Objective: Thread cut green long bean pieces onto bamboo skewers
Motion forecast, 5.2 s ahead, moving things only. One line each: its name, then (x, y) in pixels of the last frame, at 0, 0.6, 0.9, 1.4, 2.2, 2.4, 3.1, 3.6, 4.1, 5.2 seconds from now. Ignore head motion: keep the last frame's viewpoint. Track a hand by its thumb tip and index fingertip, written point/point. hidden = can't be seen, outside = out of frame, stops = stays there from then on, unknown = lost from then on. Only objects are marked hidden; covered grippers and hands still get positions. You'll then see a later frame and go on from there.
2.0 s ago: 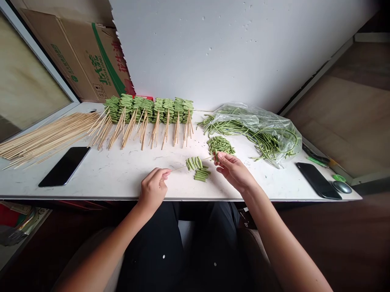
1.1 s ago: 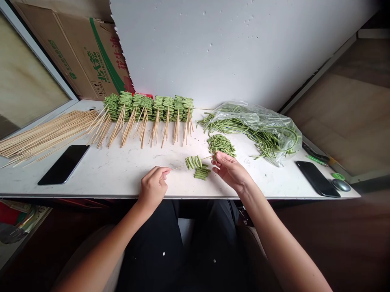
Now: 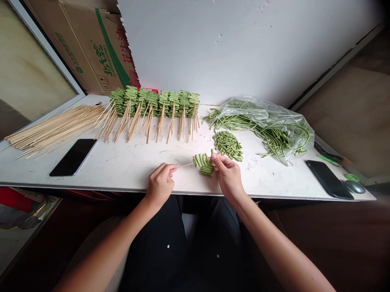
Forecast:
bamboo skewer with green bean pieces: (196, 162) (194, 155) (193, 154) (195, 156) (197, 159) (196, 159) (196, 161) (197, 162) (197, 161) (196, 155)
cut green bean piece: (212, 154) (204, 150) (203, 149) (205, 152) (207, 155) (206, 155) (207, 157) hidden hidden hidden
cut green bean piece: hidden (209, 162) (209, 163) (222, 151) (222, 151) (221, 151) (218, 153) (213, 156) (210, 157) (207, 151)
right hand: (214, 155)/(213, 157) (215, 154)/(213, 151) (211, 162)/(210, 163) (223, 150)/(220, 149) (223, 150)/(218, 152) (223, 151)/(220, 152) (219, 152)/(216, 153) (215, 155)/(212, 158) (213, 156)/(211, 157) (223, 152)/(217, 151)

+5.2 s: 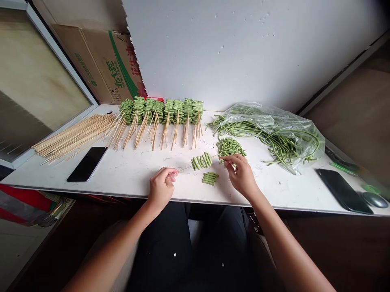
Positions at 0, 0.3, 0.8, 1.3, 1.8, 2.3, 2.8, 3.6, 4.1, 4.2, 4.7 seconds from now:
bamboo skewer with green bean pieces: (199, 163) (200, 154) (192, 152) (195, 156) (196, 159) stops
cut green bean piece: (210, 159) (211, 149) (202, 148) (205, 151) (206, 155) (206, 156) (207, 157) (207, 158) hidden hidden hidden
cut green bean piece: (221, 158) (226, 152) (226, 142) (217, 148) (218, 156) (217, 158) (219, 157) (218, 158) (216, 157) stops
left hand: (166, 177)/(178, 173) (166, 170)/(178, 165) (161, 167)/(171, 162) (163, 168)/(173, 164) (164, 171)/(174, 168) (166, 171)/(174, 168) (166, 170)/(175, 168) (164, 172)/(175, 169) stops
right hand: (226, 160)/(220, 159) (225, 153)/(226, 152) (226, 142)/(225, 142) (218, 150)/(216, 149) (221, 156)/(216, 156) (223, 159)/(217, 157) (223, 159)/(218, 156) (222, 159)/(217, 156) (221, 157)/(216, 155) stops

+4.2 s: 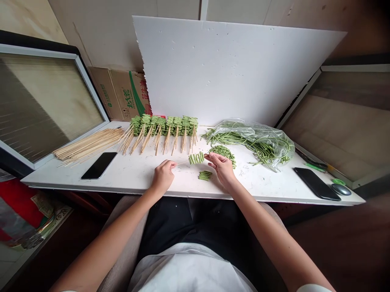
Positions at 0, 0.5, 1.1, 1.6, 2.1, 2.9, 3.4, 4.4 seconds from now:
cut green bean piece: hidden hidden (207, 172) (207, 172) (212, 156) (211, 155) (210, 156) (205, 154)
right hand: (211, 153)/(209, 154) (210, 154)/(208, 155) (207, 159)/(206, 159) (206, 174)/(207, 172) (213, 155)/(211, 157) (213, 154)/(210, 155) (213, 154)/(210, 156) (211, 157)/(208, 158)

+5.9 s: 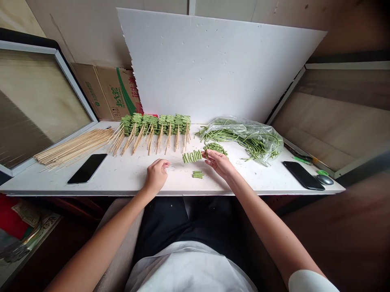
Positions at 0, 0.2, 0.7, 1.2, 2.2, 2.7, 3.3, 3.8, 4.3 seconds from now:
left hand: (161, 169)/(169, 165) (161, 169)/(169, 165) (161, 169)/(169, 166) (160, 169)/(170, 166) (161, 169)/(169, 165) (161, 170)/(169, 166) (161, 168)/(169, 164) (169, 169)/(177, 168) (169, 167)/(175, 167)
right hand: (209, 150)/(205, 151) (208, 152)/(205, 153) (207, 152)/(206, 155) (205, 153)/(205, 155) (204, 153)/(203, 152) (202, 154)/(202, 155) (210, 149)/(206, 149) (193, 159)/(207, 166) (197, 157)/(198, 166)

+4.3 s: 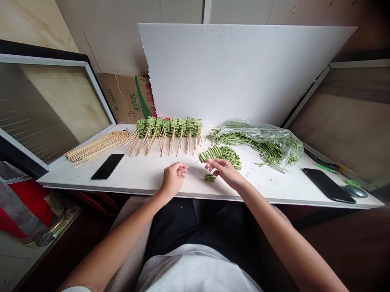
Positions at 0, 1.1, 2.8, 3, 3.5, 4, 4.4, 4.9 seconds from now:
bamboo skewer with green bean pieces: (205, 156) (137, 125) stops
left hand: (181, 169)/(187, 169) (129, 136)/(130, 133) (134, 131)/(132, 132) (131, 129)/(130, 131) (131, 131)/(131, 132) (131, 133)/(129, 134) stops

